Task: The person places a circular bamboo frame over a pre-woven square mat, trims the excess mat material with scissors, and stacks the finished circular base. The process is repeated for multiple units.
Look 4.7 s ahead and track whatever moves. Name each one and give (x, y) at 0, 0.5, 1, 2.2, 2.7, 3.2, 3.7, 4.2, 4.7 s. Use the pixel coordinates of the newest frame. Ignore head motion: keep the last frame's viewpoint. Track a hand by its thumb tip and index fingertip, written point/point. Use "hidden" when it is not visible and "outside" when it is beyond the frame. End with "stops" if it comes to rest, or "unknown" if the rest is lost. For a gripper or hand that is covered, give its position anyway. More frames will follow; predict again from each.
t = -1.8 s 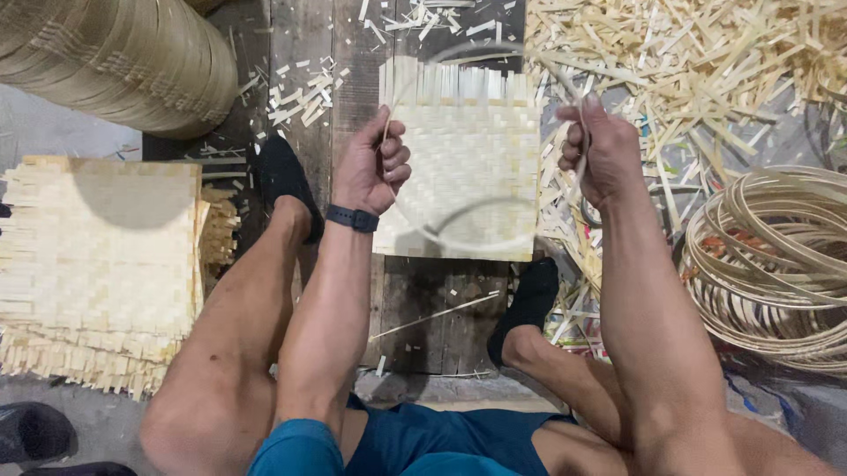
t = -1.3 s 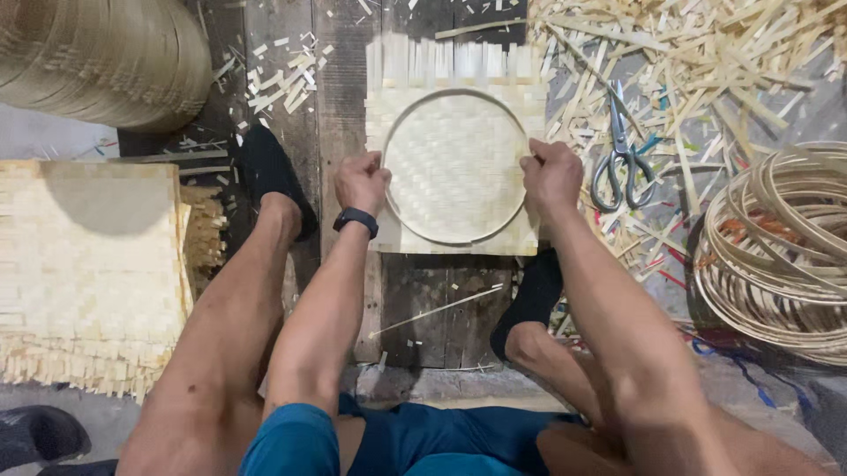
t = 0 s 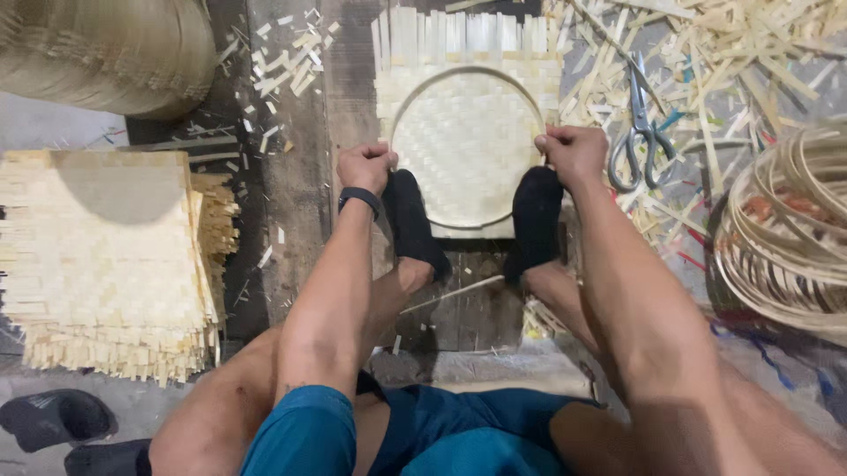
bamboo hoop: (467, 147) (476, 153) (471, 161) (481, 157) (477, 160) (482, 166) (481, 171) (486, 164) (480, 160)
woven bamboo mat: (467, 135) (478, 138) (474, 145) (482, 156) (478, 159) (482, 168) (474, 175) (479, 170) (480, 158)
left hand: (394, 159)/(386, 153) (448, 97)/(443, 77) (450, 77)/(447, 74) (481, 70)/(473, 83) (482, 74)/(472, 86) (469, 66)/(459, 49) (416, 130)/(409, 144) (418, 138)/(409, 151) (419, 155)/(398, 152)
right hand: (542, 142)/(550, 135) (465, 244)/(441, 175) (446, 245)/(441, 185) (549, 72)/(557, 90) (555, 74)/(551, 105) (478, 41)/(484, 67) (431, 98)/(484, 107) (420, 116)/(449, 101) (505, 134)/(521, 107)

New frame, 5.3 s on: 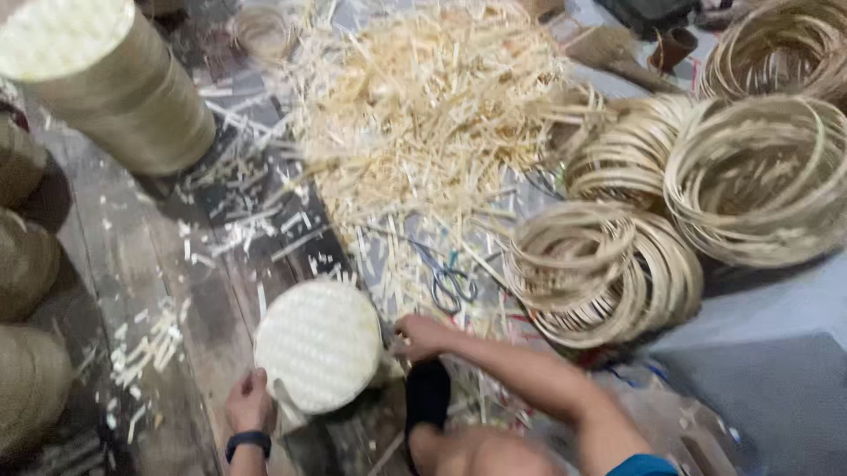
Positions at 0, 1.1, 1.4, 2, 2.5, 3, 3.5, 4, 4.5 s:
bamboo hoop: (320, 352) (312, 337) (314, 335) (319, 335) (321, 338) (318, 336) (322, 332) stops
woven bamboo mat: (319, 346) (312, 337) (314, 333) (319, 333) (321, 336) (318, 333) (324, 329) (322, 331) (326, 337)
round wooden mold: hidden (308, 335) (313, 333) (319, 332) (322, 335) (320, 333) (325, 329) (324, 331) (328, 336)
metal scissors: (443, 278) (443, 278) (443, 278) (443, 278) (427, 290) (429, 296) (454, 307) (391, 307) (374, 295)
left hand: (260, 366)/(250, 372) (245, 357)/(235, 366) (260, 364)/(245, 363) (274, 335)/(246, 333) (352, 353)/(292, 318) (353, 323)/(297, 309) (360, 331)/(300, 315) (359, 332)/(303, 313) (364, 347)/(321, 312)
right hand: (393, 355)/(396, 335) (314, 339)/(324, 280) (311, 375)/(287, 307) (314, 374)/(291, 319) (437, 317)/(444, 298) (436, 328)/(446, 310) (446, 321)/(453, 320) (399, 326)/(406, 311) (387, 315)/(401, 301)

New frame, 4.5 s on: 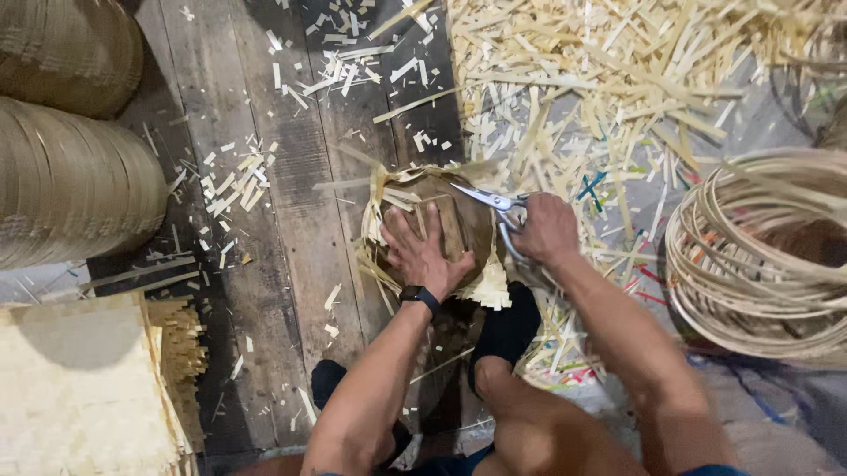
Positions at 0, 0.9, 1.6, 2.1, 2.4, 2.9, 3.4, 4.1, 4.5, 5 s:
bamboo hoop: (431, 235) (432, 239) (432, 245) (423, 244) (427, 249) (428, 253) (422, 257) (416, 257) (423, 255) (427, 258)
woven bamboo mat: (431, 235) (432, 239) (432, 245) (423, 244) (427, 249) (428, 253) (422, 257) (416, 257) (423, 255) (427, 258)
round wooden mold: (434, 235) (436, 239) (435, 245) (424, 244) (428, 249) (428, 254) (422, 257) (416, 257) (423, 255) (427, 258)
metal scissors: (503, 208) (509, 215) (492, 199) (482, 201) (501, 209) (508, 215) (493, 227) (478, 213) (490, 211) (482, 215)
left hand: (471, 260)/(432, 204) (459, 282)/(443, 212) (443, 292)/(452, 228) (467, 249)/(395, 212) (463, 274)/(413, 210) (454, 289)/(429, 214) (440, 296)/(425, 219) (458, 241)/(386, 218) (465, 271)/(417, 213) (452, 300)/(451, 230)
right hand: (511, 226)/(535, 211) (529, 225)/(544, 218) (509, 212)/(520, 193) (497, 210)/(516, 196) (513, 222)/(536, 206) (505, 220)/(535, 190) (502, 231)/(526, 205) (502, 225)/(516, 212) (507, 230)/(519, 202) (508, 230)/(519, 228)

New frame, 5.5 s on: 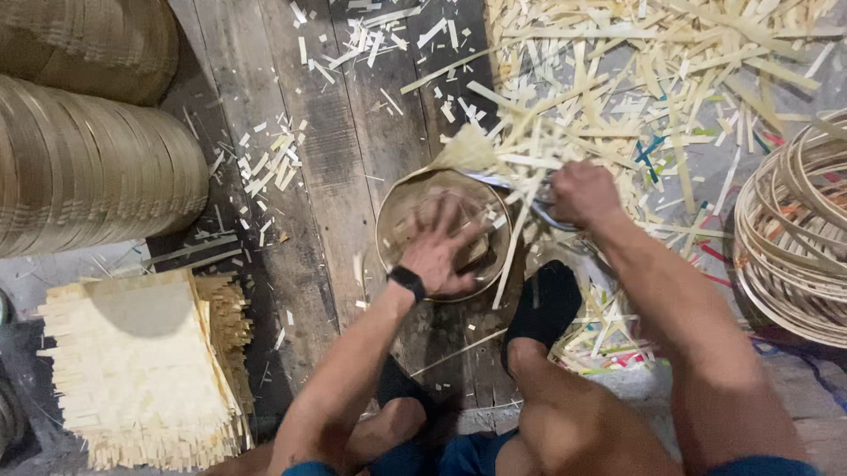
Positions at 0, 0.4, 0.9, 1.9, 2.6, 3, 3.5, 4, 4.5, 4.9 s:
bamboo hoop: (443, 234) (447, 235) (446, 237) (465, 242) (464, 244) (463, 240) (455, 228) (448, 220) (442, 206) (442, 146)
woven bamboo mat: (443, 234) (447, 235) (446, 237) (465, 242) (464, 244) (463, 240) (455, 228) (448, 220) (443, 205) (441, 141)
round wooden mold: (443, 234) (448, 235) (446, 238) (460, 248) (460, 249) (463, 243) (459, 226) (454, 217) (477, 211) (469, 166)
metal scissors: (525, 193) (520, 193) (527, 191) (651, 122) stops
left hand: (476, 277)/(471, 203) (491, 258)/(452, 196) (474, 287)/(470, 218) (473, 188)/(468, 171) (405, 217)/(402, 215) (404, 211)/(398, 209) (417, 258)/(422, 256) (432, 267)/(438, 263) (433, 258)/(413, 220) (411, 185)/(405, 155)
right hand: (555, 199)/(565, 193) (547, 194)/(559, 184) (547, 205)/(565, 179) (519, 215)/(525, 205) (521, 243)/(524, 240) (526, 232)/(527, 230) (512, 238)/(512, 222) (505, 250)/(502, 245) (444, 241)/(472, 175) (449, 197)/(473, 153)

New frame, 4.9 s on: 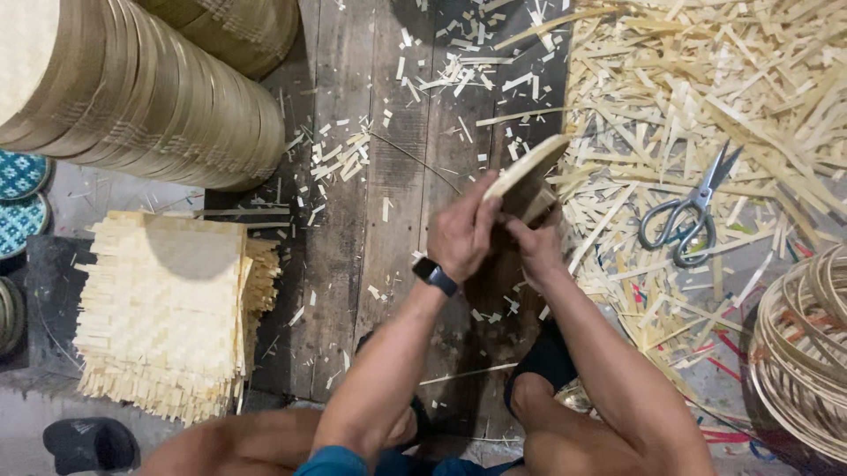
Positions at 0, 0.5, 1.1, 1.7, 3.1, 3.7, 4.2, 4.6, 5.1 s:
bamboo hoop: (525, 172) (465, 194) (429, 205) (420, 132) (363, 69) stops
woven bamboo mat: (525, 168) (464, 194) (429, 205) (420, 132) (363, 70) stops
round wooden mold: (532, 198) (528, 246) (553, 309) (562, 313) (492, 227) hidden hidden hidden hidden
woven bamboo mat: (163, 291) (163, 291) (163, 291) (163, 291) (142, 252) (485, 227) (500, 222) stops
left hand: (493, 197)/(491, 171) (408, 163)/(414, 172) (495, 200)/(453, 178) (421, 205)/(428, 186) (168, 296)/(156, 291) (461, 303)/(494, 279) (436, 236)/(425, 230) (438, 243)/(415, 245) (420, 216)/(369, 202)
right hand: (508, 221)/(536, 189) (549, 267)/(552, 233) (602, 328)/(573, 304) (618, 329)/(589, 315) (549, 297)/(536, 295) (608, 257)/(570, 252) (566, 255)/(572, 249) (776, 258)/(813, 247) outside

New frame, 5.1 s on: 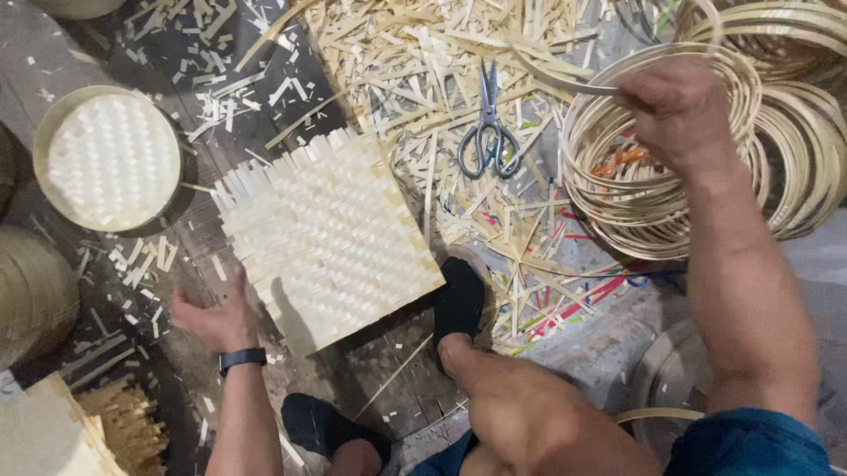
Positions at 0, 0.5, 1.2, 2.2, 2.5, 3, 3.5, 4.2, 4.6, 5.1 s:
bamboo hoop: (615, 33) (343, 198) (290, 214) (360, 419) (368, 355) (175, 230) (180, 242) (151, 285) (196, 253) (274, 282)
bunch of bamboo hoops: (659, 139) (659, 139) (659, 139) (659, 139) (659, 139) (659, 139) (535, 49) (549, 58) stops
left hand: (243, 267)/(177, 283) (224, 213)/(264, 205) (204, 254)/(231, 249) (83, 326)/(185, 382) (131, 259)/(206, 322) outside/(57, 289) outside/(63, 310) outside/(18, 360) (17, 340)/(86, 324) (123, 279)/(168, 294)
right hand: (623, 92)/(623, 89) (436, 171)/(417, 173) (386, 227)/(397, 184) (180, 390)/(199, 347) (222, 316)/(231, 290) (453, 189)/(506, 131) (528, 118)/(559, 118) (501, 152)/(499, 153) (462, 119)/(475, 117) (318, 192)/(309, 169)

